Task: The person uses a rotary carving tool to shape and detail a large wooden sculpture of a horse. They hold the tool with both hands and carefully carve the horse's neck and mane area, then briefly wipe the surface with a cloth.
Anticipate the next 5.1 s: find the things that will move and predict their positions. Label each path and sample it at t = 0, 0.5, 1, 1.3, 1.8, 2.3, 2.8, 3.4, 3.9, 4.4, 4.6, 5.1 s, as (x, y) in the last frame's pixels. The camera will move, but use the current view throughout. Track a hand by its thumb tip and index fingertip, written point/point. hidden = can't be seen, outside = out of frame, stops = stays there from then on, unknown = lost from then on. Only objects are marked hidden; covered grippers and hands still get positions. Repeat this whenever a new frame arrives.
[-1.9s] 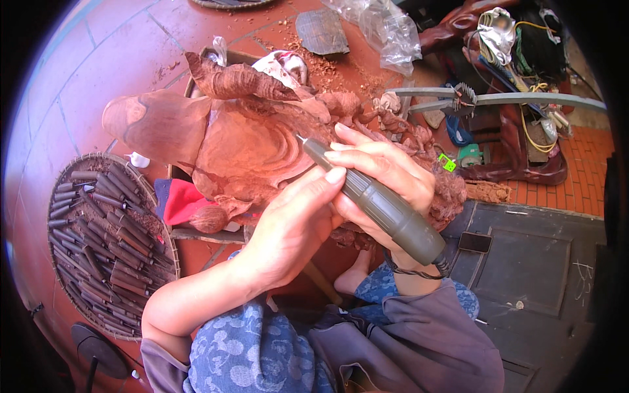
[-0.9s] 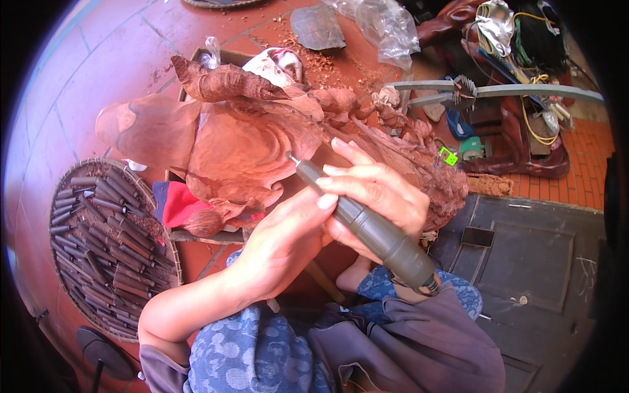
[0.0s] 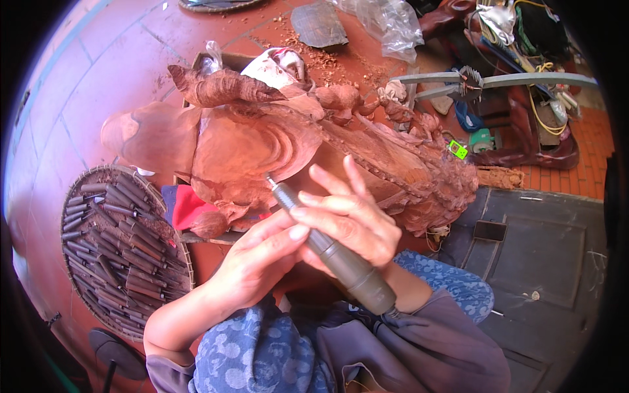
grey rotary carving tool: (336, 253) (303, 301) (273, 284) (275, 278) (268, 280) (269, 279) stops
left hand: (294, 228)/(325, 210) (252, 252)/(263, 231) (261, 224)/(259, 204) (269, 213)/(261, 199) (260, 217)/(254, 196) (259, 217)/(253, 197) (263, 216)/(258, 197) (255, 221)/(250, 199) stops
right hand: (295, 240)/(297, 207) (270, 280)/(270, 267) (242, 308)/(255, 305) (239, 298)/(259, 294) (230, 300)/(258, 297) (240, 300)/(250, 298) (245, 300)/(254, 297) (230, 301)/(256, 298) (231, 303)/(255, 298) (233, 301)/(259, 296) stops

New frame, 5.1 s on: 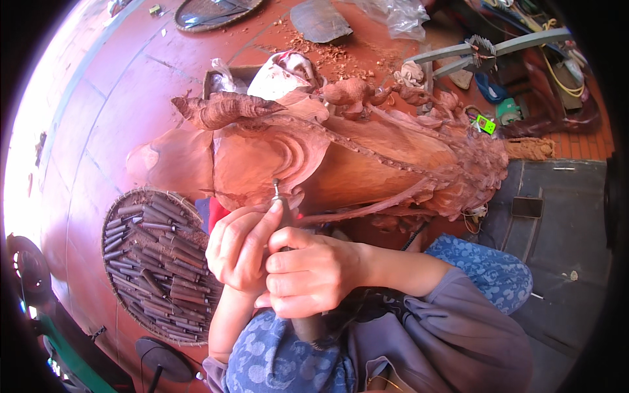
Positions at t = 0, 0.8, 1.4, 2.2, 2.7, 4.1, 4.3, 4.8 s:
grey rotary carving tool: (296, 275) (355, 265) (341, 253) (367, 241) (368, 240) (360, 211) (353, 207) (371, 220)
left hand: (279, 227)/(270, 204) (303, 237)/(311, 212) (287, 220)/(285, 199) (311, 207)/(319, 179) (312, 205)/(320, 177) (323, 194)/(348, 169) (316, 187)/(342, 162) (336, 202)/(365, 193)
right hand: (266, 302)/(284, 296) (324, 256)/(324, 236) (308, 237)/(302, 218) (332, 226)/(331, 201) (334, 224)/(331, 198) (331, 189)/(314, 159) (326, 186)/(307, 156) (336, 212)/(326, 172)

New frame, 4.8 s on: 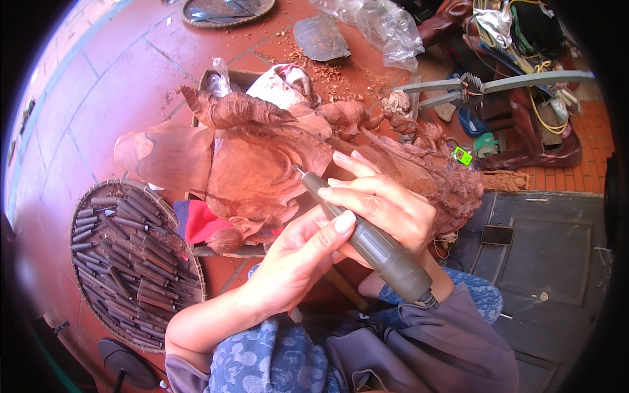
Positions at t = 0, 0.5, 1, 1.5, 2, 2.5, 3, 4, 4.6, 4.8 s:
right hand: (333, 227)/(328, 187) (330, 225)/(324, 187) (327, 242)/(325, 194) (332, 235)/(324, 196) (324, 238)/(327, 197) (326, 241)/(331, 197) (323, 240)/(326, 196) (321, 237)/(329, 188) (324, 243)/(330, 196) (325, 243)/(330, 199)

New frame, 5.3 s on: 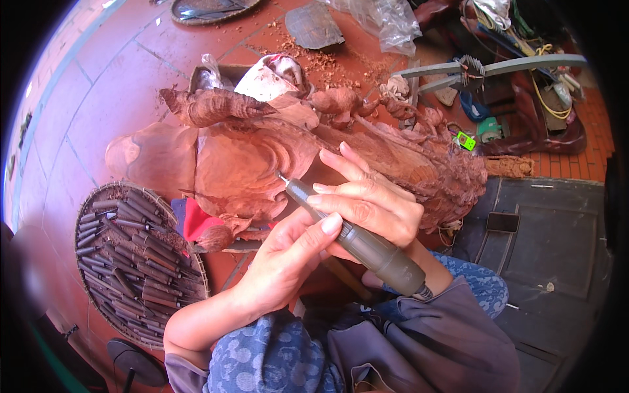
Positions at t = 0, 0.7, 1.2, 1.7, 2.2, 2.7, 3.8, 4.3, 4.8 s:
grey rotary carving tool: (356, 238) (350, 238) (352, 236) (355, 234) (348, 240) (358, 220) (362, 222) (359, 224) (359, 216)
left hand: (327, 215)/(350, 202) (315, 224)/(337, 206) (322, 220)/(343, 202) (322, 219)/(342, 202) (305, 219)/(335, 205) (323, 194)/(347, 183) (329, 202)/(355, 189) (327, 203)/(352, 191) (324, 192)/(352, 179)
right hand: (316, 234)/(317, 194) (309, 249)/(305, 200) (316, 246)/(313, 196) (317, 241)/(314, 194) (315, 229)/(304, 198) (316, 226)/(317, 175) (321, 225)/(323, 178) (320, 230)/(321, 180) (320, 225)/(321, 170)

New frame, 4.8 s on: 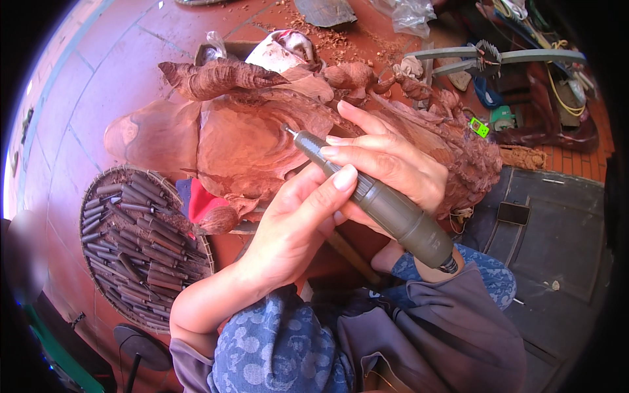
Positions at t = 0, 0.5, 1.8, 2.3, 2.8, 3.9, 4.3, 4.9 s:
grey rotary carving tool: (374, 197) (369, 194) (351, 232) (359, 217) (357, 243) (353, 284) (326, 325) (385, 249)
left hand: (338, 171)/(367, 158) (325, 167)/(359, 152) (315, 206)/(342, 193) (327, 190)/(355, 177) (326, 230)/(349, 213) (355, 279)/(358, 270) (295, 324)/(263, 251) (393, 241)/(317, 205)
right hand: (331, 207)/(334, 147) (325, 190)/(326, 141) (307, 229)/(309, 184) (318, 217)/(323, 166) (324, 231)/(314, 206) (541, 271)/(545, 261) (506, 221)/(506, 221) (456, 157)/(463, 162)

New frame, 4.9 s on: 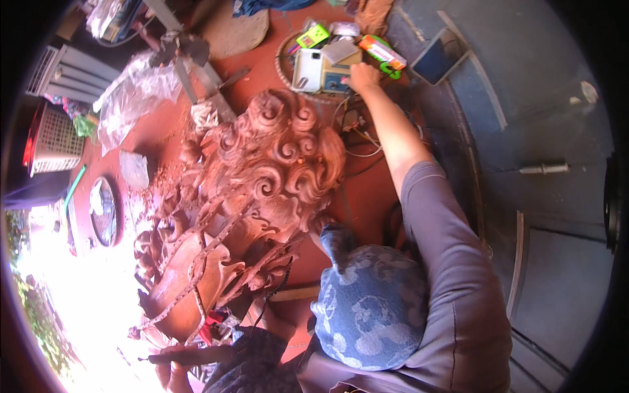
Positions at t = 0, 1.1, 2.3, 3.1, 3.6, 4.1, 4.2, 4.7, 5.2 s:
grey rotary carving tool: (194, 355) (271, 185) (280, 98) (281, 90) hidden hidden hidden hidden hidden
small grey sanding cloth: (192, 358) (192, 358) (192, 358) (192, 358) (192, 358) (192, 358) (190, 358) (137, 384) (134, 376)
left hand: (171, 362)/(175, 346) (274, 333)/(257, 312) (220, 358)/(211, 343) (214, 364)/(207, 349) (207, 361)/(207, 358) (231, 322)/(227, 320) (226, 337)/(221, 335) (196, 357)/(187, 355) (186, 343)/(179, 342)
right hand: (339, 84)/(352, 76) (299, 224)/(256, 199) (277, 107)/(283, 94) (299, 94)/(300, 90) (308, 37)/(303, 34) (244, 124)/(238, 117) (246, 123)/(241, 118) (243, 117)/(241, 113) (242, 115)/(244, 109)

